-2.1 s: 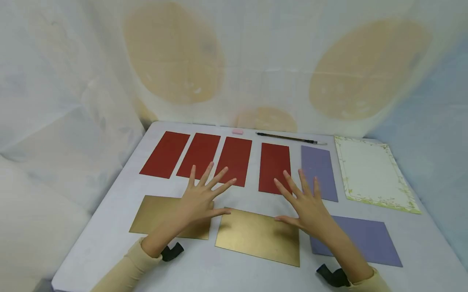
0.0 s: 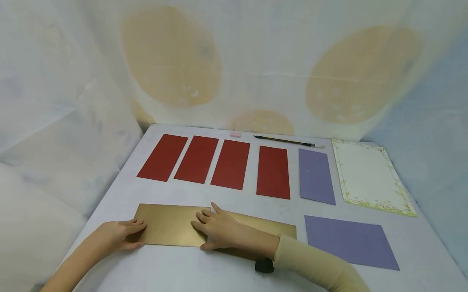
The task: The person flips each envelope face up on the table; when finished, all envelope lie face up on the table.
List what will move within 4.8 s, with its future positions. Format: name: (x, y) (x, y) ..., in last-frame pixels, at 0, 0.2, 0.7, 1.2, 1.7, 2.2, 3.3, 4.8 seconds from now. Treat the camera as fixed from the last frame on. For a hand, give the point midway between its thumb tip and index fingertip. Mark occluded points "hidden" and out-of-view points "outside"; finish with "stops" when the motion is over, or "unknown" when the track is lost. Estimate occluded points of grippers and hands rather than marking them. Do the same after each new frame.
gold envelope: (172, 225) (171, 223) (165, 213) (166, 221) stops
left hand: (147, 234) (143, 232) (134, 211) (140, 208) (146, 203) (145, 226) (161, 221) (226, 241)
right hand: (198, 235) (198, 232) (197, 210) (198, 204) (200, 203) (207, 218) (228, 229) (286, 238)

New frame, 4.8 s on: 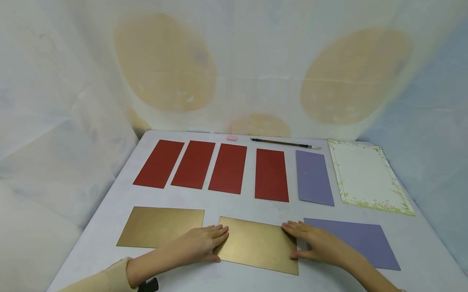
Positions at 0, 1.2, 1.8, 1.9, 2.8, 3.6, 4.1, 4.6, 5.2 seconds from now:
gold envelope: (257, 244) (260, 229) (255, 231) (255, 231) (254, 235) stops
left hand: (225, 247) (223, 222) (222, 216) (223, 215) (224, 221) (223, 241) (249, 237) (295, 253) (318, 250)
right hand: (287, 242) (302, 234) (290, 218) (289, 216) (287, 225) (282, 233) (304, 233) (346, 239) (375, 246)

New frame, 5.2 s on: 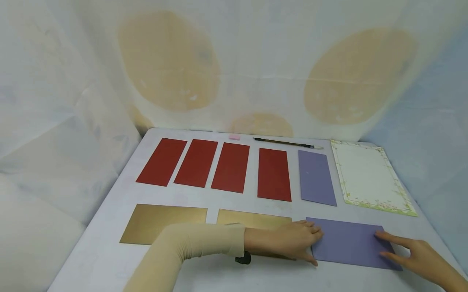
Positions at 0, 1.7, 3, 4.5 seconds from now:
purple envelope: (352, 243) (366, 241) (348, 241) (346, 246)
left hand: (321, 249) (325, 220) (313, 237) (306, 209)

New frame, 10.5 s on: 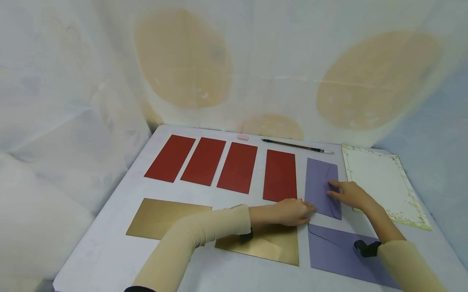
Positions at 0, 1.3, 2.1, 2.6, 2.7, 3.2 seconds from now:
left hand: (314, 214) (273, 198) (272, 193) (271, 193) (272, 192) (269, 190)
right hand: (329, 188) (308, 163) (287, 157) (293, 157) (294, 156) (296, 141)

